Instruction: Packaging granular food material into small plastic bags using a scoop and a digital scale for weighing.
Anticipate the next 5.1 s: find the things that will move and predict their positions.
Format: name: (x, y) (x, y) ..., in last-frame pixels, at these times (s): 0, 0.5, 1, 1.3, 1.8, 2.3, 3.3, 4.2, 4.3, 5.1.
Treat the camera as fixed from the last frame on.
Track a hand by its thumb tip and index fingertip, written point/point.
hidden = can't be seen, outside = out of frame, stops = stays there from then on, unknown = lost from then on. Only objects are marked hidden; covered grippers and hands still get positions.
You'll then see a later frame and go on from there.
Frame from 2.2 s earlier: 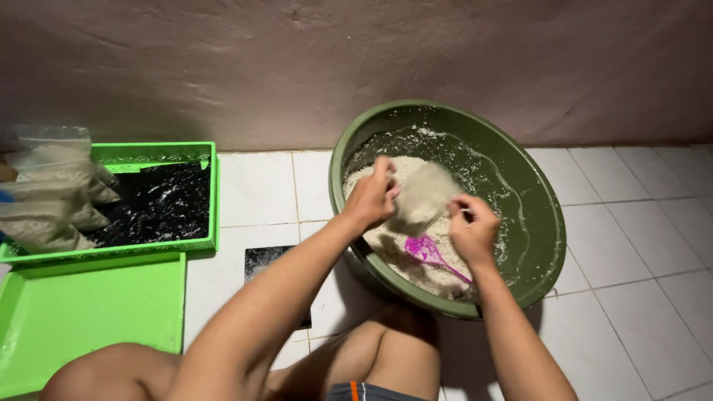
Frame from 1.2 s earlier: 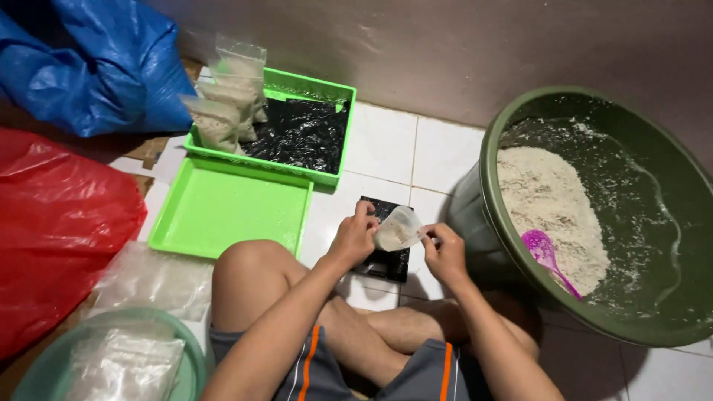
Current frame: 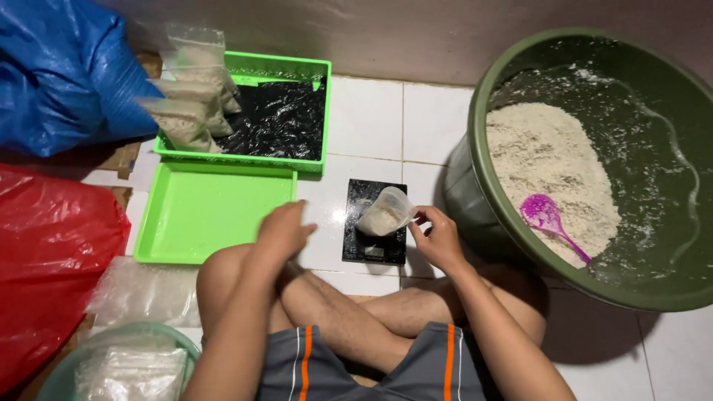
pink plastic scoop: (547, 221) (547, 221) (548, 226) (543, 219) (525, 197) (551, 191) (563, 171) (408, 201) (406, 202) (422, 189)
left hand: (312, 230)/(300, 205) (341, 236)/(344, 215) (343, 235)/(339, 216) (346, 234)/(345, 215) (351, 233)/(352, 215) (346, 231)/(351, 214) (354, 226)/(354, 205) (354, 218)/(347, 184) (354, 217)/(347, 184) (346, 220)/(350, 190)
right hand: (412, 225)/(413, 213) (610, 187)/(619, 168) (567, 254)/(564, 258) (579, 239)/(571, 239) (552, 199)/(551, 208) (580, 200)/(576, 207) (603, 203)/(596, 198) (434, 213)/(434, 210) (437, 214)/(434, 210) (452, 199)/(451, 190)

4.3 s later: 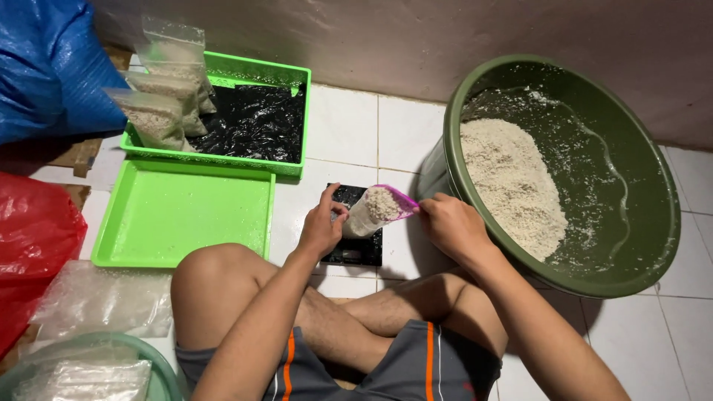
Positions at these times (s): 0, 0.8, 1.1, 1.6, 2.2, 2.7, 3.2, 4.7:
pink plastic scoop: (394, 204) (414, 190) (536, 141) (552, 169) (500, 172) (541, 186) (547, 200) (471, 185)
left hand: (343, 218)/(338, 185) (335, 221)/(340, 192) (328, 214)/(317, 187) (323, 205)/(310, 194) (325, 205)/(308, 193) (325, 209)/(313, 200) (326, 216)/(317, 205) (336, 221)/(338, 203)
right hand: (426, 214)/(423, 211) (445, 198)/(443, 190) (565, 161)/(571, 157) (578, 186)/(574, 189) (512, 177)/(514, 182) (556, 197)/(556, 197) (563, 217)/(561, 219) (501, 213)/(498, 199)

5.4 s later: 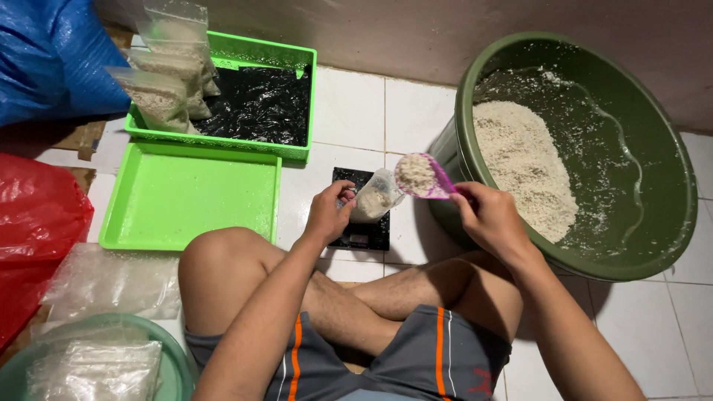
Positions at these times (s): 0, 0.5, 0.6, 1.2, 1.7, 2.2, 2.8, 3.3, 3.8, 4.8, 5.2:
pink plastic scoop: (427, 178) (399, 189) (399, 190) (387, 194) (461, 155) (546, 158) (507, 160) (537, 164) (544, 178) (432, 182) (402, 186)
left hand: (355, 205)/(354, 188) (355, 200)/(350, 172) (355, 201)/(349, 171) (354, 202)/(349, 171) (348, 203)/(343, 175) (338, 184)/(324, 168) (333, 185)/(314, 175) (334, 190)/(321, 181) (340, 200)/(327, 188) (353, 205)/(346, 182) (352, 201)/(349, 179)
right hand: (456, 196)/(453, 188) (430, 201)/(429, 198) (426, 200)/(427, 198) (410, 205)/(408, 205) (501, 193)/(492, 172) (577, 177)/(578, 173) (524, 168)/(523, 172) (556, 178)/(553, 184) (567, 196)/(564, 200) (461, 205)/(458, 198) (429, 202)/(426, 199)

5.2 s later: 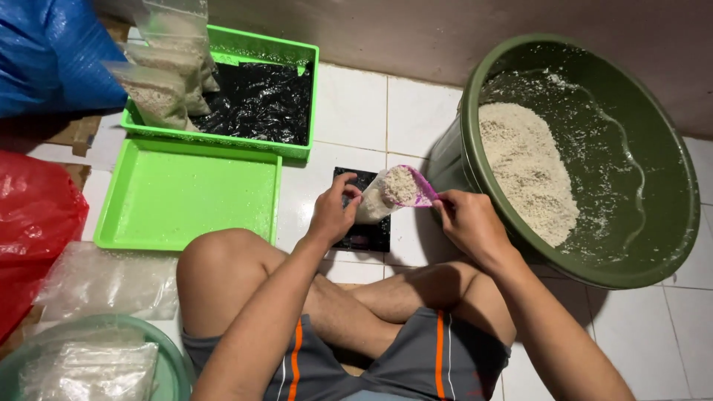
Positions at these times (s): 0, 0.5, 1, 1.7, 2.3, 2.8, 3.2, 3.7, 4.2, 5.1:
small clear plastic bag of grains: (377, 200) (381, 199) (380, 198) (380, 199) (380, 200) (378, 200) (385, 196) (386, 196) (383, 199) (690, 195)
pink plastic scoop: (411, 187) (401, 191) (394, 192) (497, 149) (560, 156) (526, 179) (515, 205) stops
left hand: (359, 200)/(357, 178) (358, 199)/(355, 172) (358, 200)/(355, 175) (339, 199)/(334, 175) (338, 195)/(332, 176) (348, 201)/(351, 181) (356, 204)/(362, 188) (364, 200)/(365, 190) (363, 195)/(366, 190) (366, 204)/(355, 195)
right hand: (439, 205)/(436, 201) (423, 201)/(424, 201) (418, 206)/(417, 197) (524, 184)/(528, 168) (586, 190)/(587, 185) (556, 202)/(552, 198) (546, 208)/(547, 194) (443, 209)/(445, 198) (367, 228)/(381, 196) (661, 234)/(706, 210)

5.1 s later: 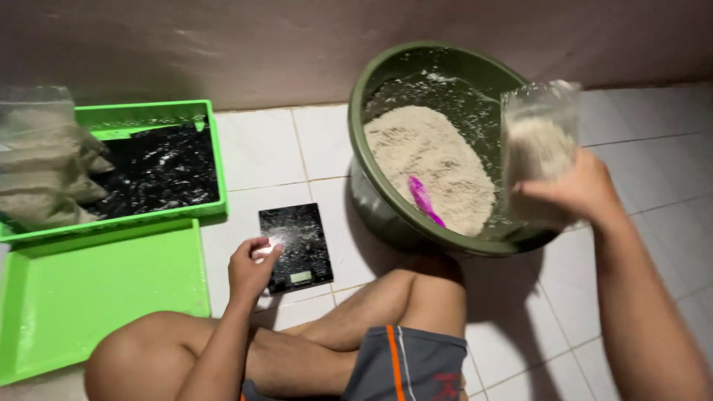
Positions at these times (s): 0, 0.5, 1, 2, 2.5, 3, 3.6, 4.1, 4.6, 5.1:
small clear plastic bag of grains: (540, 150) (511, 166) (511, 166) (505, 158) (421, 161) (293, 247) (287, 244) (285, 243) (281, 245) (282, 250)
left hand: (279, 249)/(267, 244) (275, 252)/(258, 244) (276, 255)/(259, 246) (285, 246)/(271, 228) (385, 176)/(383, 147) (269, 256)/(272, 254) (261, 253)/(260, 250) (265, 253)/(260, 248) stops
right hand: (525, 193)/(551, 161) (505, 192)/(523, 167) (500, 189)/(522, 167) (496, 184)/(511, 165) (386, 205)/(407, 176) (291, 271)/(291, 234) (318, 244)/(315, 217) (304, 225)/(299, 223) (291, 241)/(291, 242) (279, 240)/(267, 236)

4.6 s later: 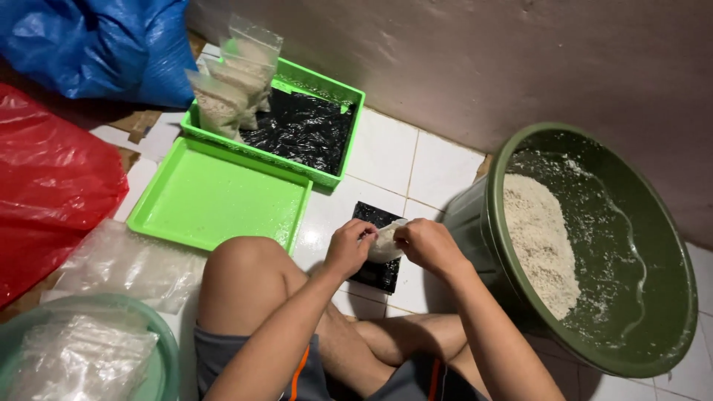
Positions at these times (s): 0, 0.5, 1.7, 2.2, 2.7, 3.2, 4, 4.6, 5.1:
left hand: (373, 237)/(375, 233) (370, 237)/(375, 232) (373, 236)/(374, 234) (374, 237)/(376, 232) (374, 236)/(376, 233) (378, 236)/(381, 235) (377, 237)/(381, 235) (381, 247)/(385, 207) (377, 238)/(390, 213)
right hand: (404, 243)/(402, 244) (395, 237)/(388, 228) (397, 231)/(398, 228) (404, 237)/(407, 240) (404, 239)/(403, 242) (419, 255)/(421, 243) (430, 256)/(430, 253) (402, 250)/(399, 241) (403, 246)/(400, 239)

